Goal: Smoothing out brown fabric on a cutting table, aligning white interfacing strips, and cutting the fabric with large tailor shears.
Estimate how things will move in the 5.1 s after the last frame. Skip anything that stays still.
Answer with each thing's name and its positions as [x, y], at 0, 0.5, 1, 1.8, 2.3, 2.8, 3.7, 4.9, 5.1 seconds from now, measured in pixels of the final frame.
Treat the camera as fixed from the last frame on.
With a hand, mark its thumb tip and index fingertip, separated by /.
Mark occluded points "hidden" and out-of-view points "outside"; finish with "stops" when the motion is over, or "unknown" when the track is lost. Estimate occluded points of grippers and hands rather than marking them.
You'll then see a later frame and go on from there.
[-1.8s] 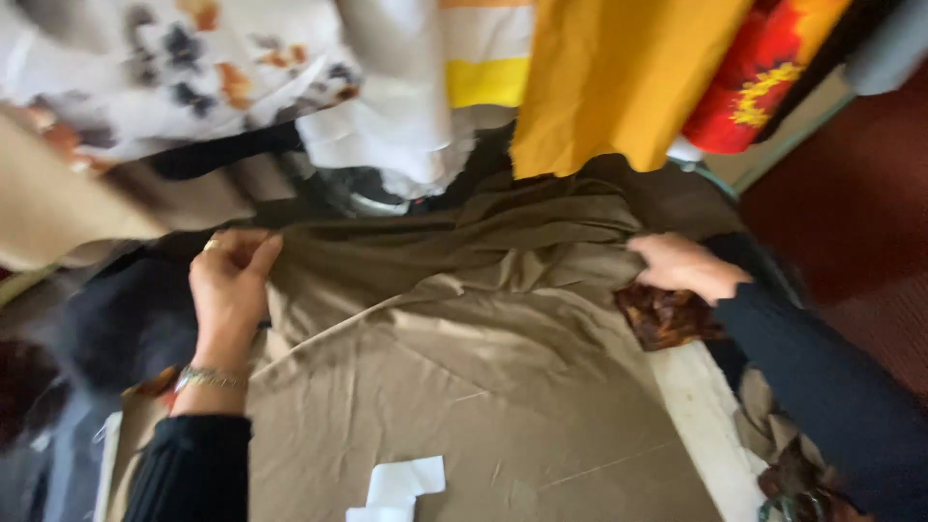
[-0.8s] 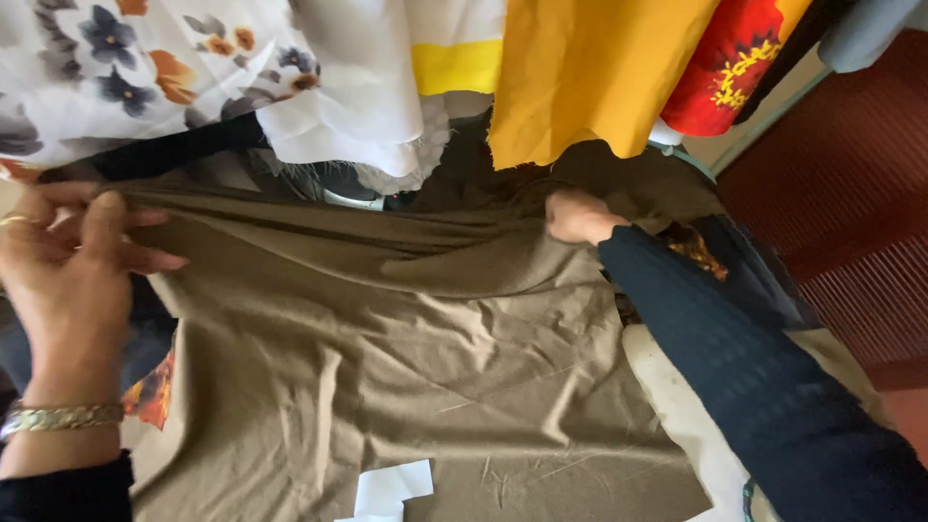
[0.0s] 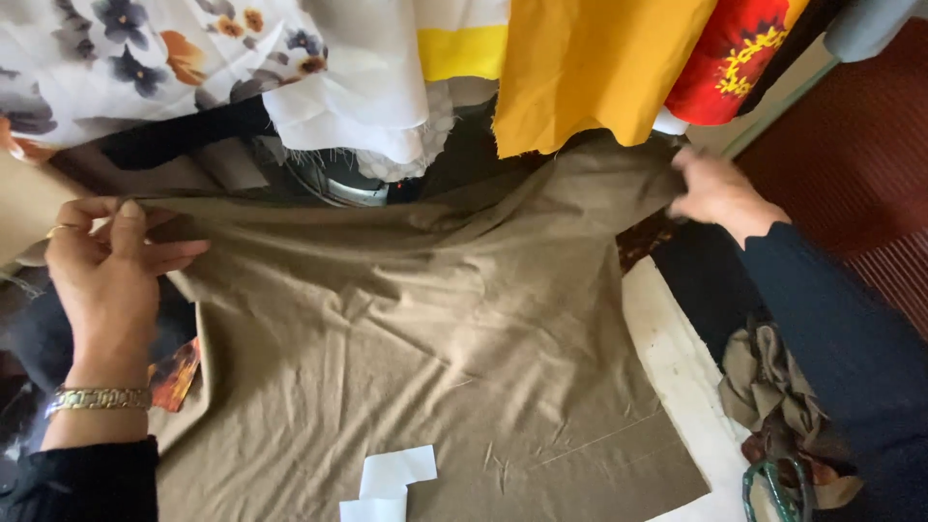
large brown fabric sheet: [413, 370] [417, 375] [409, 377] [397, 376] [394, 383] [415, 366] [403, 403] stops
white interfacing strip: [389, 486] [389, 486] [389, 486] [389, 486] [419, 468] [368, 494] [375, 500] stops
left hand: [134, 209]/[121, 214] [168, 204]/[161, 204] [303, 345]/[273, 286] [378, 484]/[355, 430] [422, 436]/[394, 393] [477, 430]/[443, 383] outside outside outside
right hand: [683, 211]/[678, 172] [527, 232]/[523, 209] [555, 245]/[553, 215] [544, 425]/[541, 383] [646, 407]/[656, 368] [642, 361]/[649, 330] outside [702, 518]/[692, 498] outside/[608, 503]

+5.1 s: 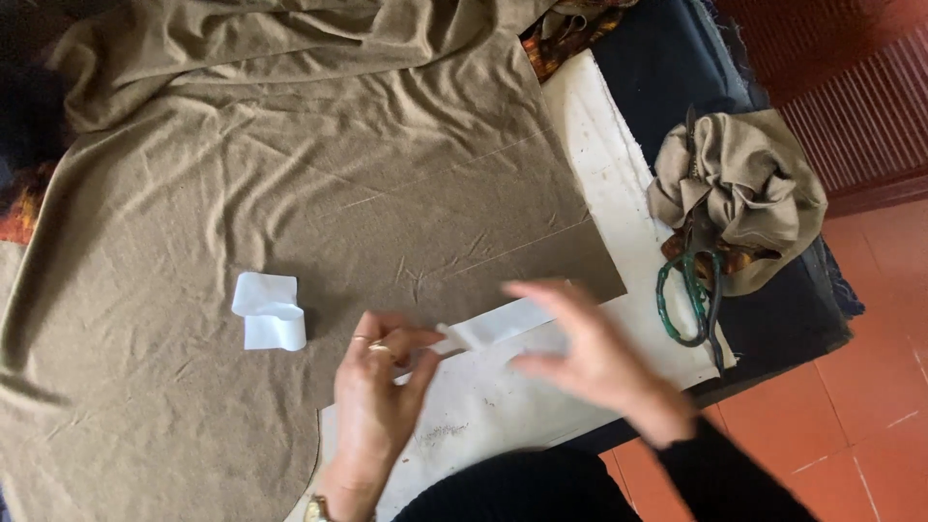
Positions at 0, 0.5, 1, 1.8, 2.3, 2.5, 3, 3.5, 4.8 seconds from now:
white interfacing strip: [500, 322] [512, 317] [518, 302] [516, 301] [503, 303] stops
green-handled tailor shears: [697, 236] [697, 236] [697, 236] [697, 236] [697, 236] [697, 236] [697, 236] [697, 236] [724, 211]
crumpled brown fabric bundle: [740, 196] [740, 196] [740, 196] [740, 196] [740, 196] [740, 196] [740, 196] [740, 196] [756, 168]
left hand: [437, 351]/[439, 342] [414, 333]/[413, 351] [437, 336]/[428, 353] [425, 333]/[420, 353] [408, 337]/[404, 357] stops
right hand: [511, 362]/[509, 288] [587, 309]/[576, 303] [597, 272]/[613, 279] [607, 267]/[612, 275] [594, 272]/[602, 283] [594, 273]/[602, 283] [595, 270]/[605, 282] [597, 269]/[606, 282] [725, 234]/[717, 198]

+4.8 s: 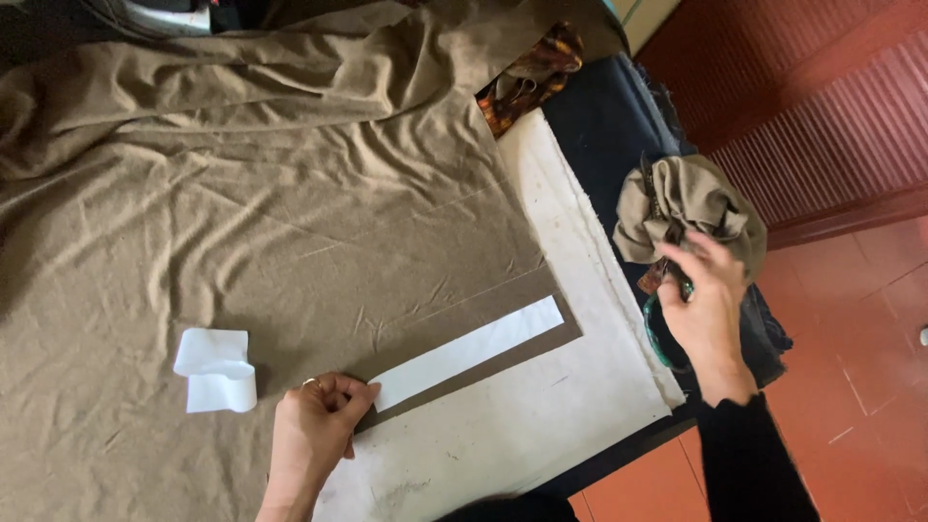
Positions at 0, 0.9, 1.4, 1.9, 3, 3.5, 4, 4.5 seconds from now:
right hand: [670, 280]/[661, 247] [559, 314]/[567, 320] stops

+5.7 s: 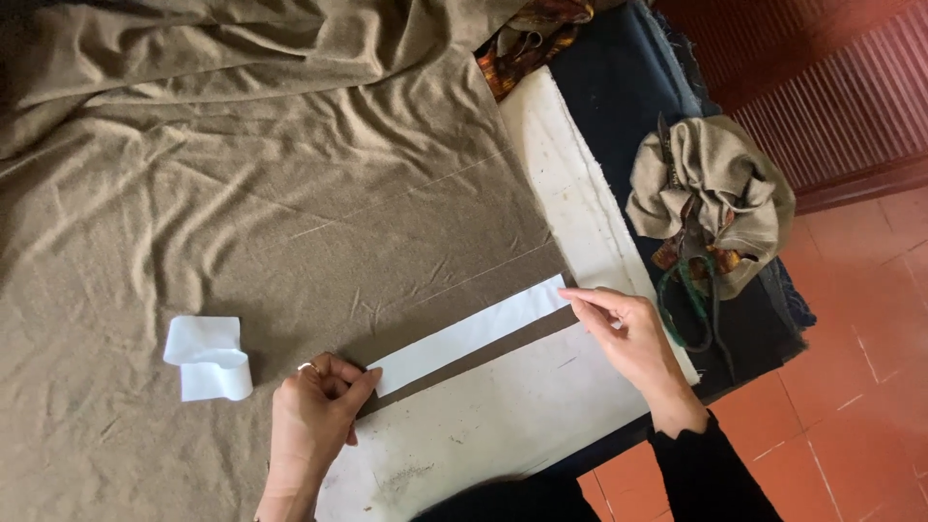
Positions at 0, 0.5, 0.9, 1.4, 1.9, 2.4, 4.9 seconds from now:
green-handled tailor shears: [690, 242] [690, 242] [690, 242] [690, 242] [690, 242] [690, 242] [670, 296]
left hand: [376, 373]/[363, 396] [375, 376]/[364, 392] [371, 377]/[363, 387] [370, 434]/[368, 401] [383, 424]/[384, 384] [379, 423]/[382, 385] [353, 416]/[368, 414]
right hand: [574, 305]/[557, 296] [578, 301]/[562, 291] [577, 301]/[564, 290] [604, 301]/[588, 284] [575, 319]/[553, 302] [581, 314]/[561, 294] [680, 336]/[676, 327]

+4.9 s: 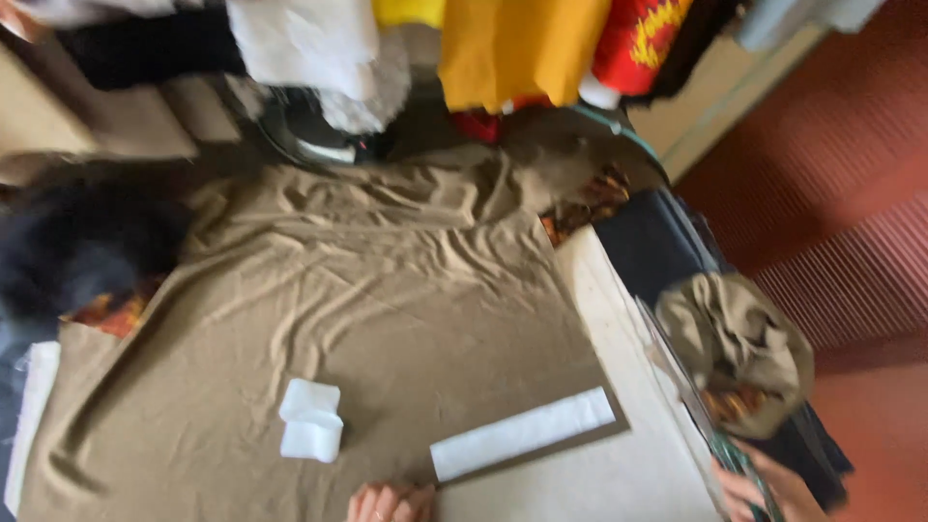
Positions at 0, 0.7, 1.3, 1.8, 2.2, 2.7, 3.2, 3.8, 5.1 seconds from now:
green-handled tailor shears: [703, 421] [658, 376] [620, 437] outside outside outside outside outside outside
left hand: [414, 489]/[428, 488] [409, 499]/[414, 482] outside outside [355, 515]/[371, 499] outside/[377, 501] outside/[376, 503] outside/[376, 505] outside/[373, 510]
right hand: [717, 463]/[712, 455] [632, 394]/[648, 396] [613, 439]/[639, 464] outside outside outside outside outside outside

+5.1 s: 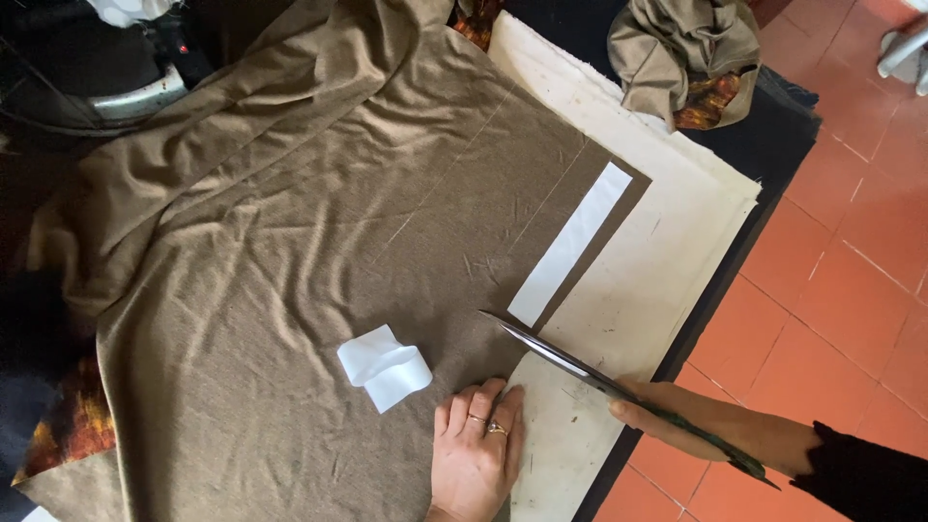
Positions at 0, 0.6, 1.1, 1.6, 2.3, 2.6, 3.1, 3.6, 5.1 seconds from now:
white interfacing strip: [384, 368] [384, 368] [384, 368] [384, 368] [387, 364] [401, 328] [547, 208] [524, 175] [503, 201]
green-handled tailor shears: [624, 393] [738, 312] [692, 29] [693, 35] [703, 27] stops
left hand: [519, 412]/[518, 388] [525, 406]/[528, 389] [470, 391]/[475, 373] [503, 390]/[498, 374] [384, 374]/[355, 352] [397, 304]/[391, 301] [569, 191]/[560, 181] [487, 248]/[480, 227] [462, 265]/[460, 273]
right hand: [644, 394]/[595, 400] [728, 331]/[707, 313] [694, 80]/[695, 34] [674, 39]/[667, 39] [592, 103]/[577, 115] [594, 117]/[582, 125] [582, 165]/[537, 156] [609, 71]/[584, 74] [565, 119]/[564, 123]

